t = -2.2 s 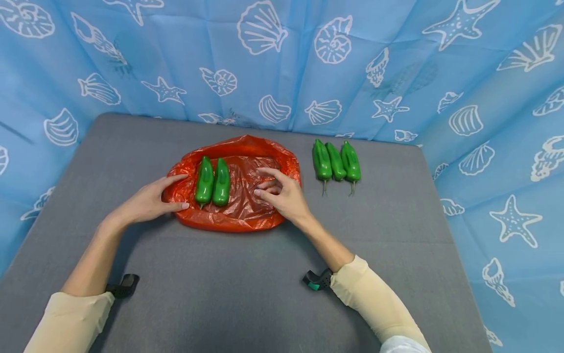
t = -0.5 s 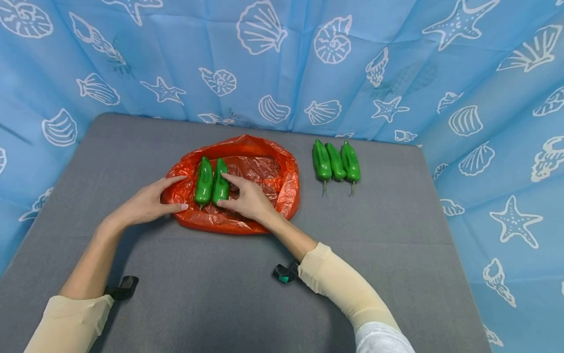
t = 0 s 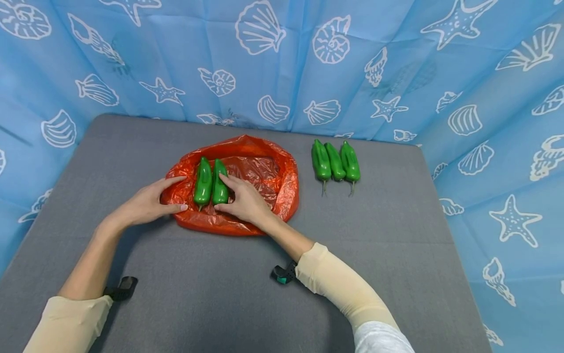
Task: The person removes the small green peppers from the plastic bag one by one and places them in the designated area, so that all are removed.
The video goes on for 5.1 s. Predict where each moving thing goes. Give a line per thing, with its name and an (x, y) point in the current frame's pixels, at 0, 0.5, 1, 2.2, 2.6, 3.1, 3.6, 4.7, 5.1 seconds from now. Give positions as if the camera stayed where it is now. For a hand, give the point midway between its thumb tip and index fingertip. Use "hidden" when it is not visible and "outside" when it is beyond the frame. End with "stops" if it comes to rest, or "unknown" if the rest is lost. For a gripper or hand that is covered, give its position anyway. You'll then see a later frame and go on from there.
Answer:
small green pepper: (220, 183) (223, 183) (229, 179) (242, 179) (250, 179) (262, 180) (278, 181) (309, 188) (318, 192)
right hand: (222, 190) (226, 188) (231, 185) (245, 186) (253, 187) (265, 188) (282, 189) (314, 197) (322, 200)

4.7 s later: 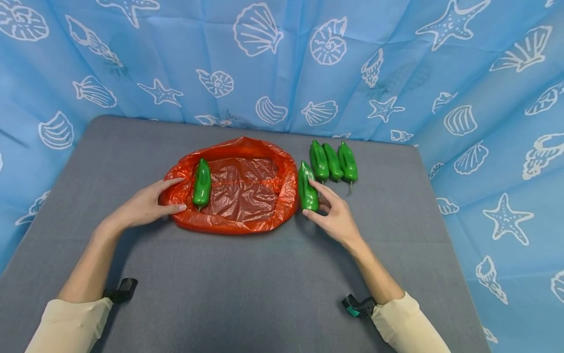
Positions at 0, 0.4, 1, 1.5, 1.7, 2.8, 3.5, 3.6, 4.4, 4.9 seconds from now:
small green pepper: (308, 188) (315, 191) (328, 195) (335, 199) stops
right hand: (312, 197) (321, 200) (336, 205) (341, 207) (341, 207) (337, 206) (343, 201) (342, 199) (318, 194) (301, 190)

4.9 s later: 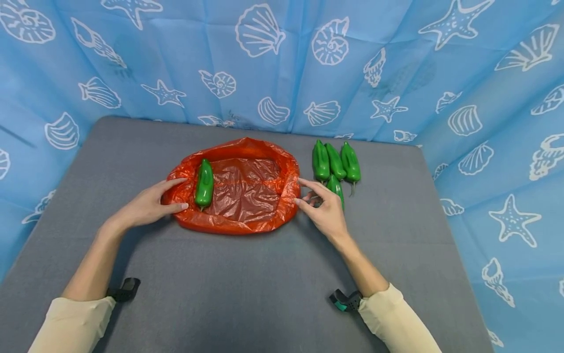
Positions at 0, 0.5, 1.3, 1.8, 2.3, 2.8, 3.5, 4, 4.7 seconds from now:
right hand: (303, 191) (288, 191) (269, 192) (259, 191) (250, 191) (240, 190) (229, 188) (220, 186) (211, 188)

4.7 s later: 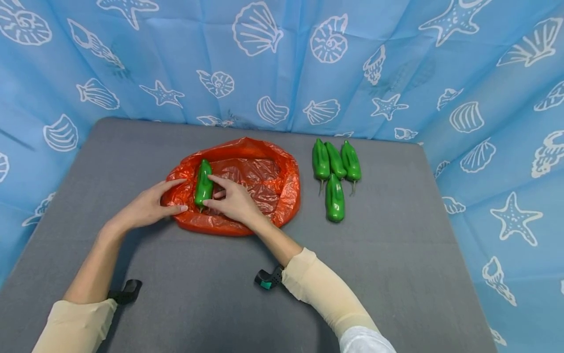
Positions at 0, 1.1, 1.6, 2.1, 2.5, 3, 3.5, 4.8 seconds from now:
small green pepper: (204, 184) (204, 183) (205, 182) (207, 181) (213, 177) (218, 171) (226, 170) (247, 172)
right hand: (210, 189) (205, 189) (207, 188) (209, 186) (216, 183) (221, 179) (230, 177) (255, 176)

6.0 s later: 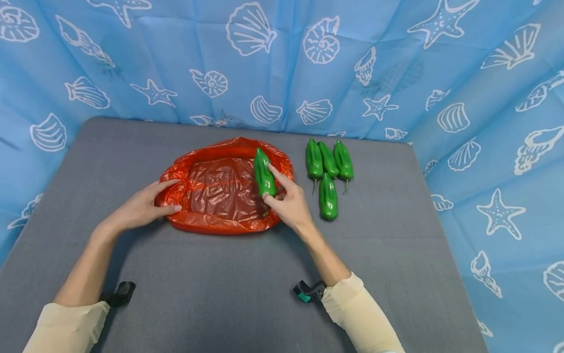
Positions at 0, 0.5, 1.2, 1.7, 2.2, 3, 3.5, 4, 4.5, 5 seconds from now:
small green pepper: (264, 174) (276, 174) (293, 177) (304, 179) (320, 183) (342, 189) (346, 194) stops
right hand: (272, 180) (284, 180) (301, 184) (312, 184) (326, 187) (349, 194) (353, 199) (353, 204) stops

